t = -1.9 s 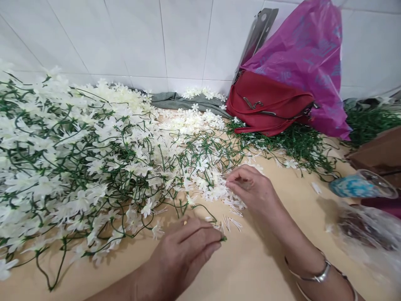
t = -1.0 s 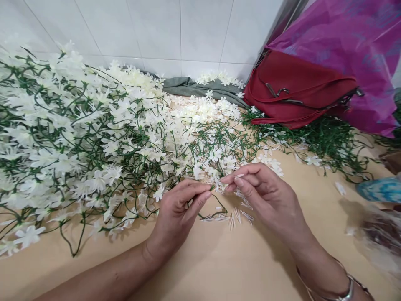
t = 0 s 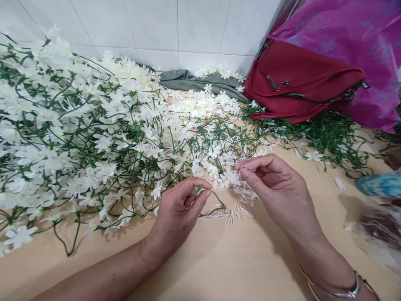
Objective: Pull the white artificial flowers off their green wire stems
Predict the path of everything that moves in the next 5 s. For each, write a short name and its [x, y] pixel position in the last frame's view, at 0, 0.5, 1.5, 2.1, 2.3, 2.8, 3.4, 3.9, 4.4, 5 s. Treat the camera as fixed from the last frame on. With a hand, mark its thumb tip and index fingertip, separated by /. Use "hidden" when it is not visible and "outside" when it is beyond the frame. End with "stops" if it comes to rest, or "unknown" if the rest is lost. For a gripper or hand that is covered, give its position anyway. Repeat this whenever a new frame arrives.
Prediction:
branched green wire stem: [215, 201] [211, 207] [211, 207] [211, 207] [211, 207] [215, 201] [215, 203] [212, 204] [213, 205] [211, 209]
white artificial flower: hidden hidden [206, 184] [216, 186] [219, 188] [228, 184] [220, 188] [218, 187] [216, 187] [213, 187]
left hand: [205, 191]/[208, 192] [192, 182]/[195, 156] [204, 185]/[206, 190] [210, 190]/[214, 195] [210, 191]/[218, 191] [203, 184]/[204, 180] [207, 185]/[209, 186] [210, 188]/[209, 190] stops
right hand: [241, 170]/[245, 171] [234, 177]/[228, 183] [221, 192]/[218, 194] [219, 189]/[223, 182] [218, 188]/[220, 191] [226, 179]/[225, 184] [219, 183]/[218, 189] [217, 182]/[215, 186] [213, 183]/[217, 190] [211, 182]/[213, 187]

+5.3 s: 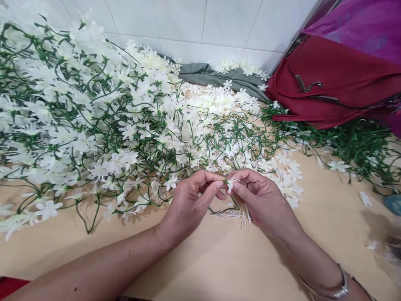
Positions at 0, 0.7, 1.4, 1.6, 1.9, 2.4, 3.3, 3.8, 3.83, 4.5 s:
white artificial flower: hidden hidden [223, 165] [226, 170] [223, 168] [231, 184] [219, 172] [222, 174] [223, 174] [236, 184]
left hand: [223, 183]/[224, 187] [224, 185]/[225, 191] [208, 174]/[221, 166] [213, 177]/[226, 170] [211, 175]/[221, 167] [227, 186]/[231, 184] [214, 171]/[216, 172] [218, 175]/[222, 175] [220, 177]/[223, 176] [228, 187]/[236, 186]
right hand: [229, 181]/[230, 183] [228, 184]/[230, 189] [234, 174]/[229, 165] [238, 170]/[232, 172] [237, 173]/[232, 170] [234, 187]/[235, 186] [248, 177]/[247, 181] [237, 187]/[230, 187] [236, 186]/[231, 187] [237, 182]/[236, 182]

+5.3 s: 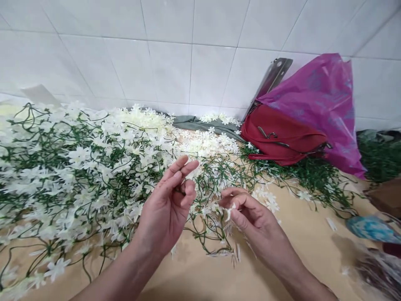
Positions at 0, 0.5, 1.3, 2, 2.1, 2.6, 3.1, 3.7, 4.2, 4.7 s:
branched green wire stem: [210, 237] [210, 237] [222, 245] [233, 250] [231, 249] [227, 249] [224, 256] [218, 238] [219, 236] [218, 233]
white artificial flower: [230, 212] [242, 218] [245, 223] [239, 245] [241, 245] [238, 244] [232, 255] [225, 247] [225, 245] [221, 245]
left hand: [181, 173]/[185, 159] [217, 205]/[221, 189] [218, 220]/[216, 215] [236, 238]/[236, 241] [234, 233]/[235, 239] [231, 234]/[234, 240] [228, 251]/[229, 262] [218, 246]/[221, 243] [214, 241]/[219, 241] [216, 242]/[221, 251]
right hand: [229, 207]/[231, 214] [241, 215]/[247, 225] [246, 221]/[245, 224] [242, 242]/[241, 248] [244, 240]/[243, 245] [241, 239]/[241, 245] [231, 250]/[235, 260] [225, 243]/[227, 251] [227, 242]/[228, 248] [223, 241]/[225, 246]

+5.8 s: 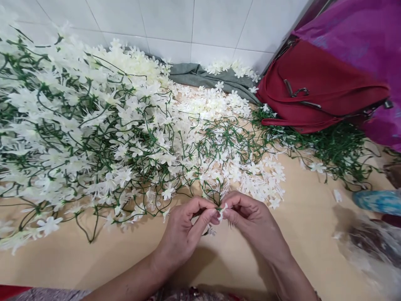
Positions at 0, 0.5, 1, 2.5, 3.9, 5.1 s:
right hand: [220, 208]/[225, 214] [220, 208]/[223, 214] [222, 206]/[221, 202] [222, 208]/[223, 208] [220, 206]/[219, 204] [220, 203]/[225, 210]

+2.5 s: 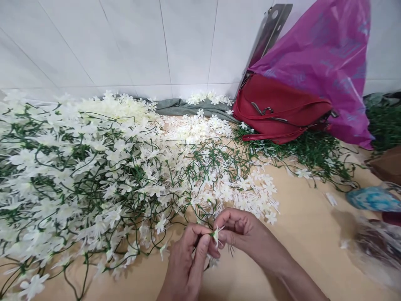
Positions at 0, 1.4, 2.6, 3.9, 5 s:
branched green wire stem: [210, 224] [209, 223] [209, 228] [211, 238] [211, 238]
left hand: [206, 235]/[213, 244] [210, 234]/[214, 249] [209, 239]/[215, 248] [141, 196]/[97, 156] [204, 220]/[208, 219]
right hand: [214, 236]/[218, 234] [212, 233]/[213, 231] [212, 230]/[220, 237] [230, 214]/[230, 219] [215, 217]/[214, 217]

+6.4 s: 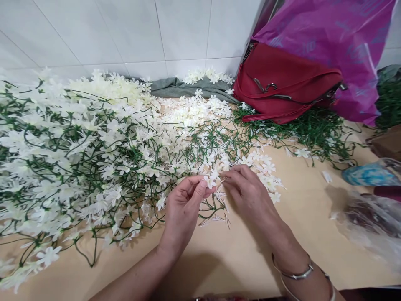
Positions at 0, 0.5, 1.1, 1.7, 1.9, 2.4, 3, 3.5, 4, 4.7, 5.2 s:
branched green wire stem: [212, 208] [212, 208] [212, 208] [212, 208] [212, 208] [215, 208] [219, 204] [216, 205] [220, 223] [221, 239] [219, 221]
white artificial flower: [211, 178] [211, 176] [222, 180] [233, 172] [244, 169] [242, 168] [244, 168] [240, 171] [233, 178] [227, 202] [222, 202]
left hand: [209, 181]/[208, 182] [212, 177]/[207, 180] [219, 181]/[221, 178] [217, 183]/[217, 167] [204, 179]/[209, 171] [212, 209]/[215, 207] [203, 202]/[217, 196] [206, 176]/[200, 189] [213, 190]/[214, 178] [216, 206]/[215, 206] [215, 201]/[214, 205]
right hand: [229, 178]/[222, 181] [233, 176]/[230, 176] [226, 183]/[230, 185] [236, 175]/[236, 176] [243, 170]/[248, 172] [241, 169]/[249, 172] [242, 167]/[249, 170] [237, 171]/[241, 173] [230, 179]/[233, 178] [227, 204]/[225, 198] [222, 206]/[224, 203]

